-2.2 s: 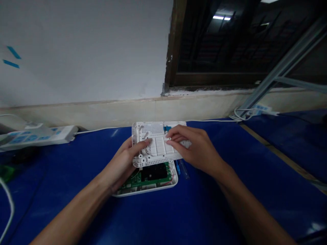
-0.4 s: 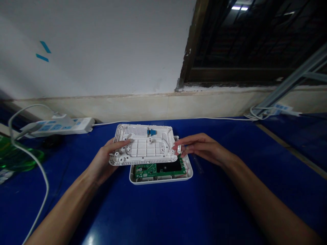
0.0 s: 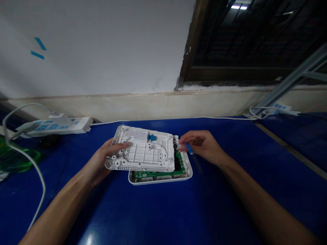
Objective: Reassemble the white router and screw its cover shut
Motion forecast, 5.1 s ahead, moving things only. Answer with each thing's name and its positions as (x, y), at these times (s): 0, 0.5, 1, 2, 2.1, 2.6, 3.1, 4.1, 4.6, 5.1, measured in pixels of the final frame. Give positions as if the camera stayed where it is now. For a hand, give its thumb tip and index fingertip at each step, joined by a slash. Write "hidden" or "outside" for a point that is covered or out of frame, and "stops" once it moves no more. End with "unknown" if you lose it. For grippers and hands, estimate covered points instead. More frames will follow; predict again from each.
white perforated router cover: (143, 149) (143, 148) (143, 149) (145, 154) (145, 154) (146, 158) (145, 156) (146, 155) (147, 155) (141, 132)
small blue connector plug: (190, 148) (181, 137) (167, 140) (161, 144) (162, 144) (162, 144) (161, 143) (161, 143) (161, 143) hidden
left hand: (132, 145)/(135, 134) (133, 143)/(134, 130) (133, 143)/(134, 132) (134, 147)/(136, 134) (133, 147)/(136, 134) (134, 148)/(135, 133) (134, 147)/(134, 132) (135, 148)/(136, 135) (136, 147)/(138, 135) (128, 139)/(134, 126)
right hand: (181, 147)/(179, 143) (174, 145)/(177, 139) (172, 142)/(165, 136) (170, 146)/(167, 145) (171, 146)/(168, 145) (171, 146)/(166, 147) (170, 145)/(166, 149) (171, 144)/(165, 148) (171, 143)/(164, 146) (172, 143)/(170, 135)

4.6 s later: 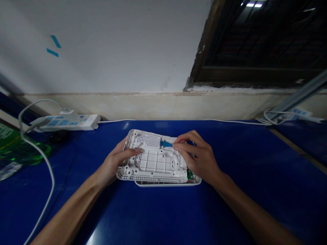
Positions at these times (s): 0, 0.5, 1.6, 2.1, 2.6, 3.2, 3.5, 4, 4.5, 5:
white perforated router cover: (154, 157) (149, 133) (167, 161) (167, 164) stops
screwdriver with clear and red handle: hidden hidden hidden hidden hidden hidden (208, 166) (208, 166) (205, 155) (184, 162)
metal screwdriver shaft: hidden hidden hidden hidden hidden hidden (196, 147) (196, 147) (196, 135) (170, 140)
left hand: (143, 148)/(145, 135) (138, 139)/(144, 127) (133, 151)/(146, 138) (151, 185)/(158, 146) (154, 182)/(159, 147) (155, 184)/(165, 147) (170, 187)/(173, 145) (188, 188)/(187, 151) (187, 180)/(186, 149) (183, 154)/(183, 156)
right hand: (179, 146)/(172, 149) (181, 146)/(179, 137) (186, 185)/(176, 148) (185, 188)/(174, 148) (185, 187)/(174, 152) (185, 188)/(173, 150) (191, 155)/(185, 143) (204, 154)/(214, 156) (202, 158)/(211, 155) (186, 173)/(189, 168)

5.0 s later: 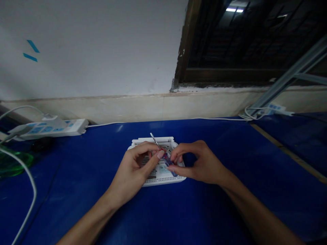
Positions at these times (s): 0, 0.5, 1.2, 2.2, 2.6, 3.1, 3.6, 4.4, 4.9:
screwdriver with clear and red handle: (167, 160) (183, 151) (189, 148) (174, 157) (176, 153) (183, 147) (202, 138) (209, 146) (205, 143)
metal screwdriver shaft: (155, 140) (161, 147) (166, 150) (156, 157) (157, 152) (168, 146) (189, 137) (198, 148) (193, 145)
left hand: (165, 152)/(166, 154) (148, 150)/(155, 144) (153, 156)/(159, 151) (161, 160)/(162, 160) (160, 156)/(153, 133) (157, 154)/(159, 148) (162, 160)/(165, 155) (169, 173)/(172, 154) (171, 173)/(172, 154)
right hand: (169, 170)/(172, 165) (179, 148)/(170, 137) (178, 154)/(172, 148) (169, 164)/(170, 157) (173, 158)/(167, 147) (176, 148)/(177, 147) (197, 138)/(198, 138) (206, 148)/(204, 148) (201, 145)/(200, 144)

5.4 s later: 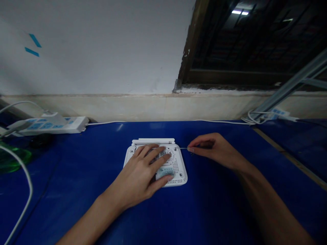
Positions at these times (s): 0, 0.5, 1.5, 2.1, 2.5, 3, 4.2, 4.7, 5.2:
screwdriver with clear and red handle: (195, 148) (194, 147) (184, 142) (175, 137) (176, 142) (181, 142) (181, 142) (178, 143) (178, 143)
right hand: (189, 150)/(187, 148) (188, 149)/(187, 149) (185, 144)/(182, 148) (173, 143)/(169, 139) (176, 138)/(169, 123) (185, 138)/(175, 124) (176, 141)/(174, 130) (178, 140)/(172, 123) (181, 141)/(172, 127)

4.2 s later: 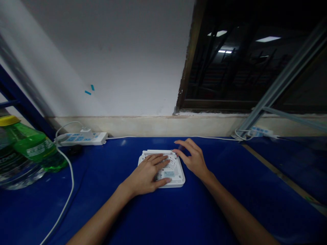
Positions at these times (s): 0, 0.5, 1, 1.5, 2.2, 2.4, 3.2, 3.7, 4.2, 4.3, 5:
screwdriver with clear and red handle: (179, 150) (176, 150) (177, 150) (176, 150) (176, 151) (176, 150) (178, 149) (195, 144) (193, 145) (193, 145) (187, 148)
metal screwdriver shaft: hidden hidden hidden hidden hidden hidden hidden (190, 156) (188, 155) (188, 155) (181, 161)
right hand: (176, 149)/(174, 142) (177, 148)/(172, 137) (179, 149)/(172, 139) (177, 149)/(173, 143) (177, 149)/(172, 142) (178, 148)/(173, 138) (175, 155)/(173, 139) (191, 146)/(194, 133) (189, 149)/(190, 136) (189, 147)/(193, 134) (184, 154)/(187, 139)

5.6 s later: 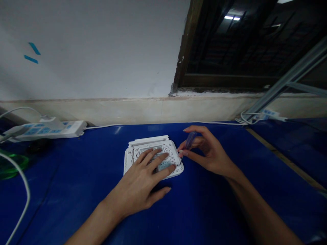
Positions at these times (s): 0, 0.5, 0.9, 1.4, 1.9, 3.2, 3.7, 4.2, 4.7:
screwdriver with clear and red handle: (188, 145) (181, 152) (182, 155) (181, 157) (182, 158) (181, 156) (181, 158) (181, 157) (180, 155)
left hand: (168, 188)/(177, 167) (160, 181)/(167, 157) stops
right hand: (183, 153)/(184, 131) (181, 159)/(175, 140) (188, 154)/(175, 142) (185, 152)/(178, 144) (184, 153)/(176, 144) (184, 153)/(175, 139) (181, 159)/(175, 146) (182, 158)/(174, 146) (182, 158)/(173, 139)

